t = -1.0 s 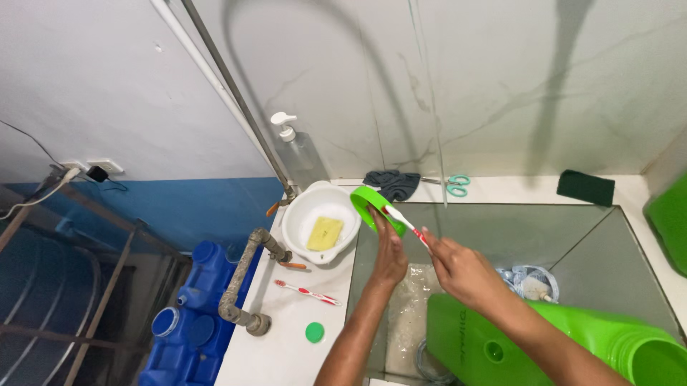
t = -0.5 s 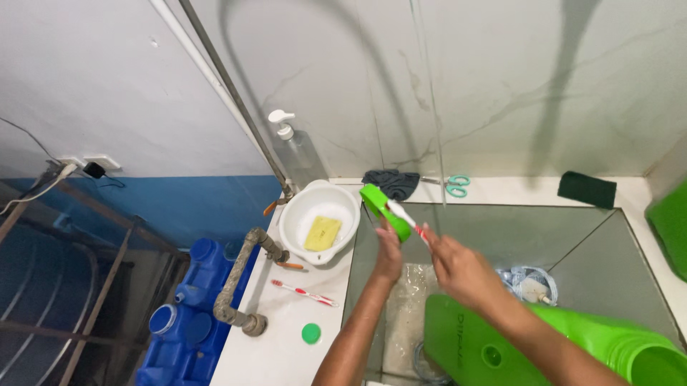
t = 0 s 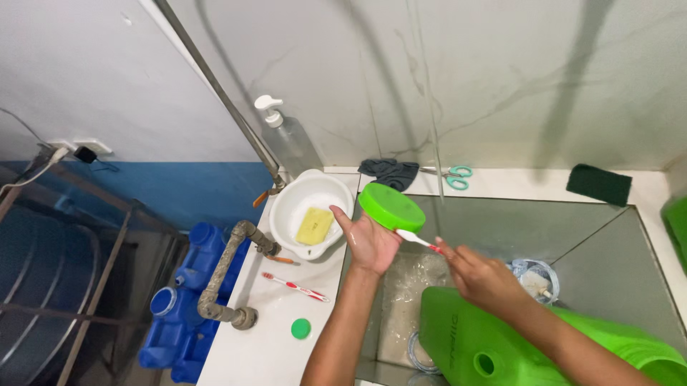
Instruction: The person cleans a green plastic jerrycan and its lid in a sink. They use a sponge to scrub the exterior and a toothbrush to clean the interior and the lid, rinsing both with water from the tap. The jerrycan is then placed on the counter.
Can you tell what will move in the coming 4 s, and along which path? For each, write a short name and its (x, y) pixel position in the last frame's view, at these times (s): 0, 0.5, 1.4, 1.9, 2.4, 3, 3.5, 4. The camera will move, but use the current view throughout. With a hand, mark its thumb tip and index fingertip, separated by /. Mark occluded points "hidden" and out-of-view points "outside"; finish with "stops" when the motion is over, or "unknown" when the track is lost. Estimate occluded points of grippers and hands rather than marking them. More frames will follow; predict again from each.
large green jerrycan lid: (391, 207) (383, 210) (430, 202) (451, 186) (450, 204) (567, 265) (628, 313) outside
red and white toothbrush: (434, 248) (529, 178) (531, 184) stops
small green cap: (301, 328) (301, 328) (301, 328) hidden hidden (445, 198) (473, 340) hidden
left hand: (332, 207)/(384, 187) (347, 203)/(372, 194) (416, 238)/(431, 224) (305, 334)/(304, 317) (411, 204)/(419, 202) (444, 197)/(448, 196) (473, 342)/(478, 317) (487, 369)/(468, 344)
right hand: (453, 271)/(438, 242) (527, 183)/(526, 167) (452, 236)/(429, 219) (458, 229)/(437, 212) (470, 246)/(445, 231) (612, 255)/(600, 250) (679, 312)/(656, 299) outside/(677, 356)

